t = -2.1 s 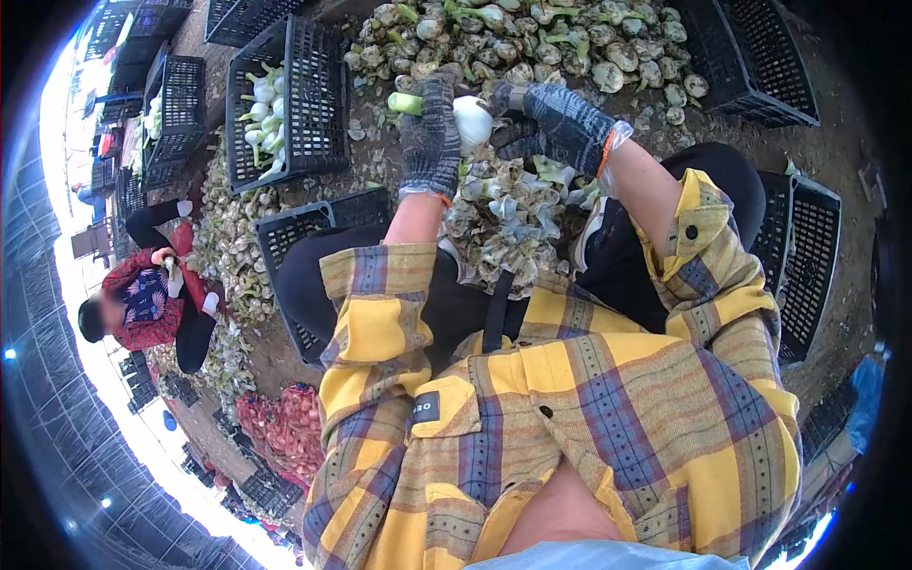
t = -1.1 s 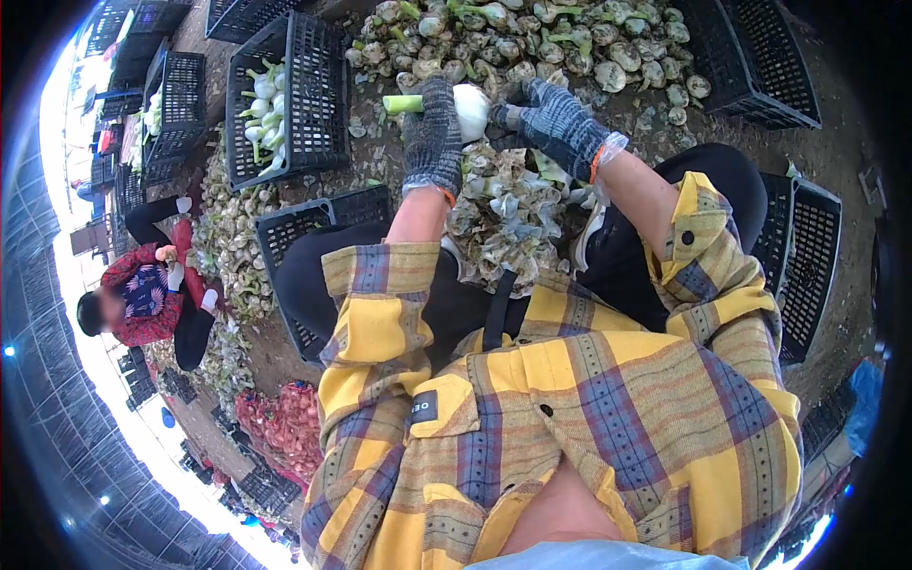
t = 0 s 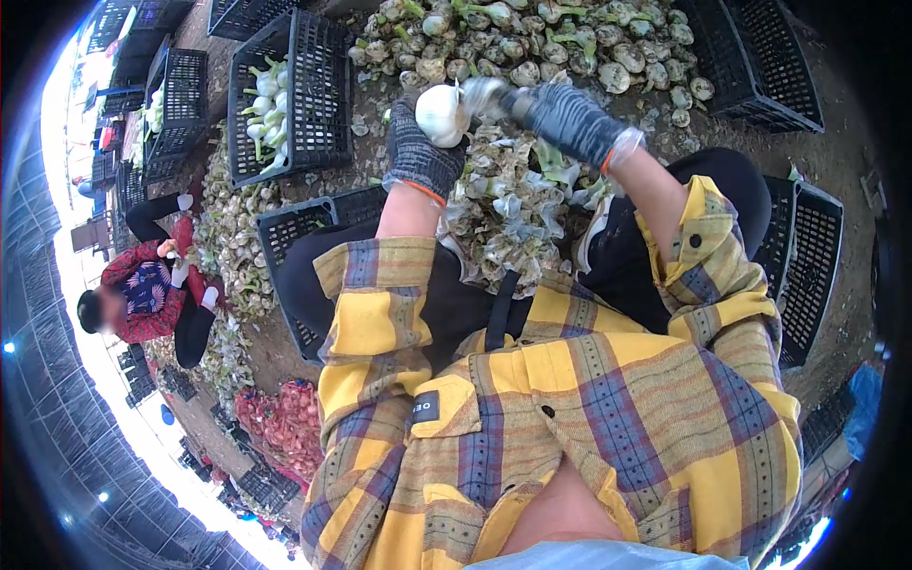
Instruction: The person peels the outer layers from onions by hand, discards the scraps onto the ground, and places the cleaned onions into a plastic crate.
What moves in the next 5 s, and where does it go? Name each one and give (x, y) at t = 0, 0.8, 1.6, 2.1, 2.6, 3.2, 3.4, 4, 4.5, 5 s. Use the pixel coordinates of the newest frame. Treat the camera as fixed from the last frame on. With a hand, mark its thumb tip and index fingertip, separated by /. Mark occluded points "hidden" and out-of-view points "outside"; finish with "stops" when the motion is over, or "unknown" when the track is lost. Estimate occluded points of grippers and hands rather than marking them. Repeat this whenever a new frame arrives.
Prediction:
white onion with green stalk: (442, 114) (438, 111) (442, 124) (229, 105) (252, 135) hidden hidden hidden hidden hidden
pile of onion peels: (509, 207) (509, 207) (509, 207) (509, 207) (519, 185) (536, 212) (572, 233) (640, 252) (611, 241) (703, 243)
left hand: (404, 90)/(438, 83) (400, 100)/(430, 88) (409, 117)/(442, 106) (237, 131)/(268, 103) (457, 145)/(422, 147) (564, 229)/(554, 220) (603, 251)/(608, 250) (502, 170)/(496, 173) unknown
right hand: (524, 119)/(516, 102) (497, 156)/(496, 129) (465, 142)/(464, 115) (502, 133)/(515, 105) (571, 109)/(594, 88) (504, 208)/(501, 177) (572, 242)/(562, 211) (544, 267)/(538, 253) (583, 166)/(581, 142) (642, 224)/(644, 217)

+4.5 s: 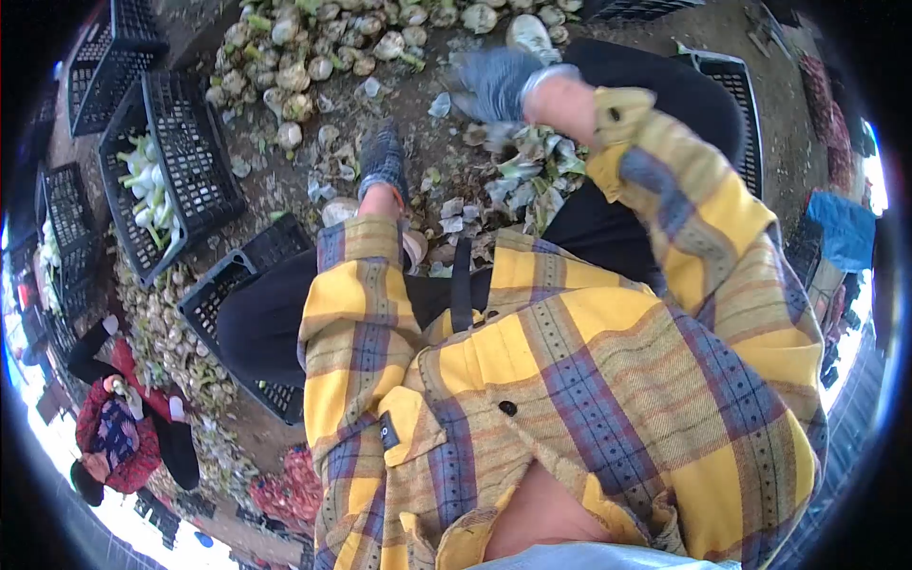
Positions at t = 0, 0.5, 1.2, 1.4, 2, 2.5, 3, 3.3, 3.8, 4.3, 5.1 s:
pile of onion peels: (539, 174) (633, 144) (633, 207) (666, 192) (653, 209) (661, 212) (661, 212) (661, 212) hidden hidden hidden
right hand: (477, 105)/(466, 82) (563, 148)/(562, 140) (611, 273)/(610, 260) (578, 155)/(578, 130) (619, 219)/(628, 201) (564, 236)/(567, 217) (570, 231)/(573, 215) (556, 228)/(561, 212) (542, 178)/(550, 167) (591, 150)/(597, 142) (543, 7)/(548, 6)

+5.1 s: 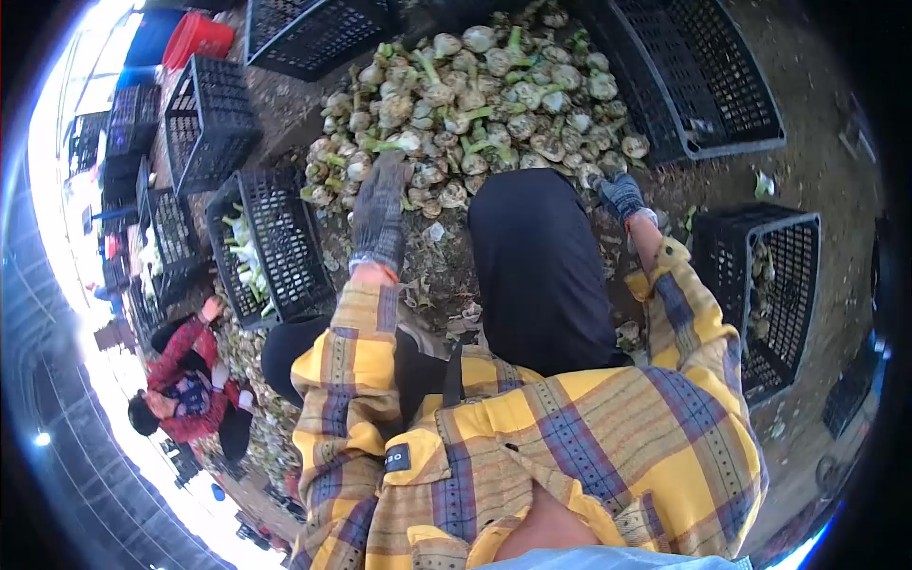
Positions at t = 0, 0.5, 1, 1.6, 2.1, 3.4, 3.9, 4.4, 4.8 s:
small onion with green stalk: (591, 177) (328, 195) (305, 279) (339, 259) (366, 248) (386, 239) (381, 240) (346, 246) (321, 247)
left hand: (398, 174)/(397, 161) (299, 194)/(344, 168) (282, 277)/(284, 246) (323, 261)/(325, 236) (345, 236)/(352, 221) (355, 245)/(371, 231) (360, 246)/(377, 228) (330, 233)/(351, 229) (307, 239)/(323, 232)
right hand: (593, 177)/(603, 167) (353, 228)/(330, 188) (292, 287)/(319, 264) (336, 266)/(348, 249) (375, 249)/(380, 232) (403, 225)/(405, 224) (398, 223)/(394, 225) (384, 241)/(381, 241) (436, 209)/(427, 209)

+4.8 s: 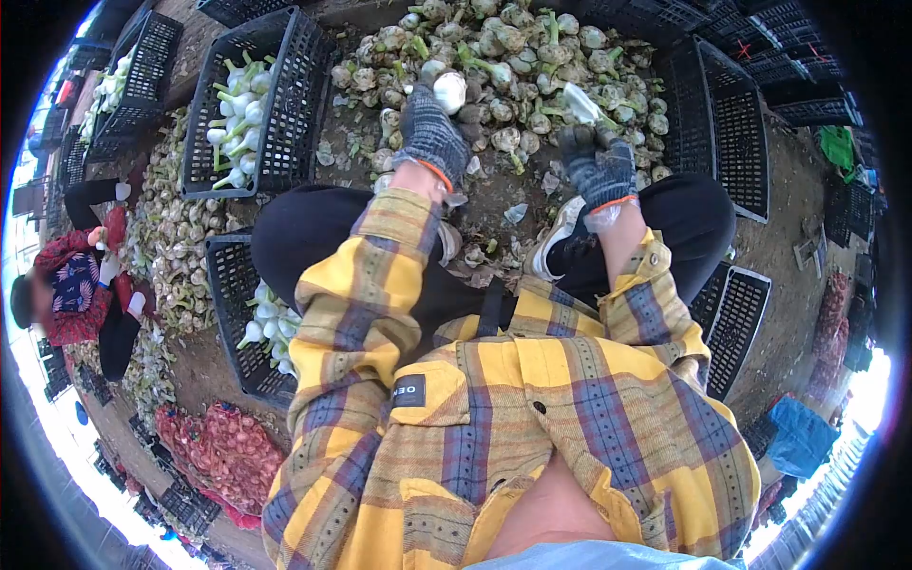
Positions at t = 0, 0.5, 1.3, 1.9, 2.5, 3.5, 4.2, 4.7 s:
small onion with green stalk: (449, 91) (492, 126) (500, 135) (505, 128) (498, 112) (249, 141) hidden hidden
left hand: (439, 74)/(466, 78) (485, 97)/(487, 87) (500, 112)/(505, 91) (495, 95)/(492, 99) (475, 83)/(483, 98) (268, 124)/(258, 108) (334, 80)/(330, 64) (435, 82)/(429, 78)
right hand: (583, 126)/(574, 121) (530, 129)/(529, 123) (514, 131)/(512, 141) (529, 132)/(533, 121) (510, 131)/(519, 119) (520, 185)/(531, 181) (493, 86)/(496, 61) (489, 74)/(506, 70)

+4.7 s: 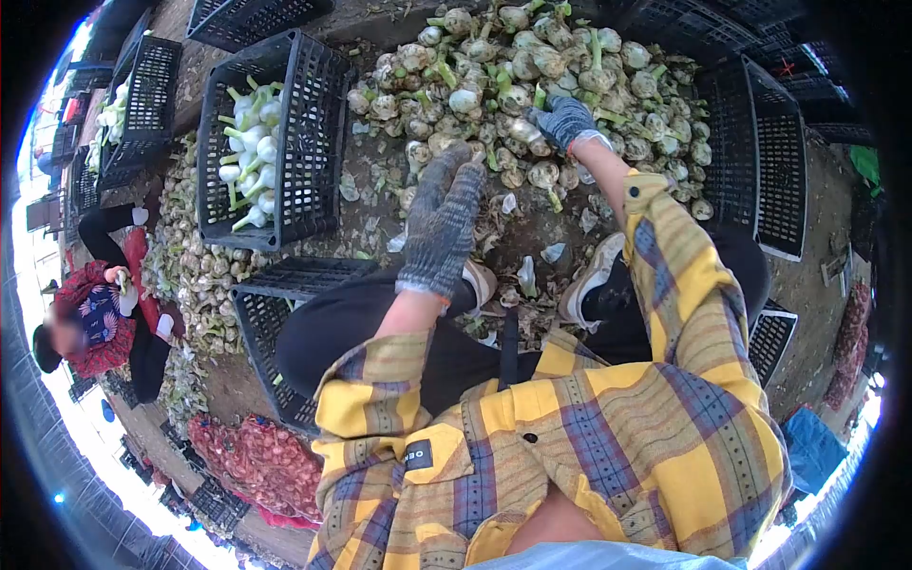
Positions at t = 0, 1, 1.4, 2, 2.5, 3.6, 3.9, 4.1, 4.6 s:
onion with thick green stalk: (527, 131) (525, 189) (537, 181) (527, 182) (519, 183) (493, 176) (497, 188) (515, 197) (520, 194)
left hand: (473, 168)/(464, 151) (496, 161)/(503, 151) (515, 156)/(514, 153) (523, 172)/(529, 163) (521, 171)/(510, 151) (471, 145)/(490, 139) (490, 149)/(498, 148) (519, 179)/(508, 149) (516, 170)/(507, 151)
right hand: (527, 116)/(544, 106) (549, 186)/(542, 188) (553, 175)/(549, 160) (563, 171)/(561, 155) (579, 163)/(587, 126) (594, 151)/(585, 139) (550, 201)/(540, 185) (535, 191)/(538, 175) (549, 204)/(550, 199)

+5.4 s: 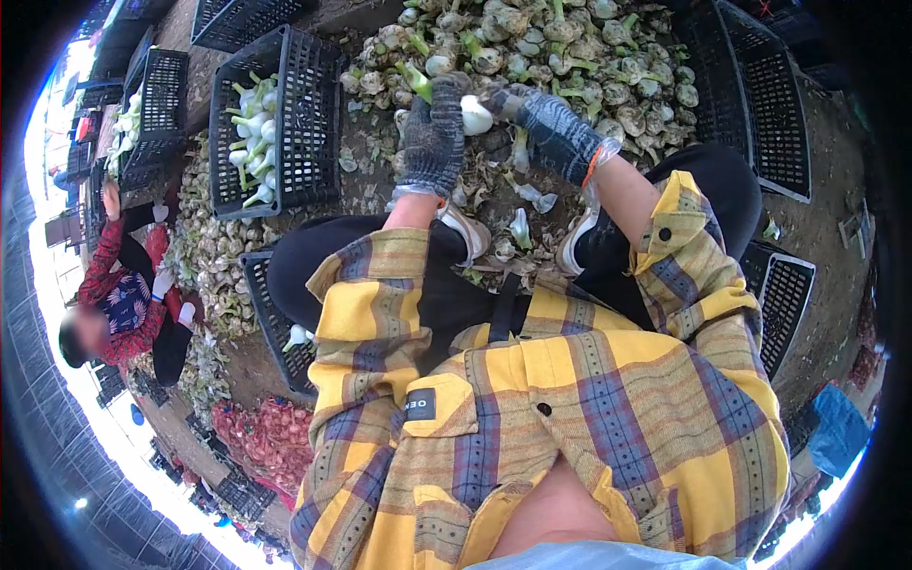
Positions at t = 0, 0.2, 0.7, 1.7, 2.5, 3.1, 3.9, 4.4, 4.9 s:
onion with thick green stalk: (475, 115) (476, 117) (475, 118) (469, 116) (466, 117) (471, 123) (457, 125) (450, 129) (447, 132)
left hand: (446, 87)/(449, 89) (451, 85)/(455, 83) (467, 89)/(461, 82) (449, 83)/(449, 84) (434, 84)/(452, 80) (446, 84)/(448, 99) (417, 84)/(440, 84) (412, 87)/(439, 92) (416, 95)/(448, 100)
right hand: (492, 113)/(488, 116) (492, 115)/(493, 128) (499, 115)/(506, 120) (492, 118)/(494, 120) (504, 124)/(488, 105) (504, 129)/(501, 121) (508, 139)/(481, 113) (486, 148)/(483, 131) (478, 133)/(464, 107)

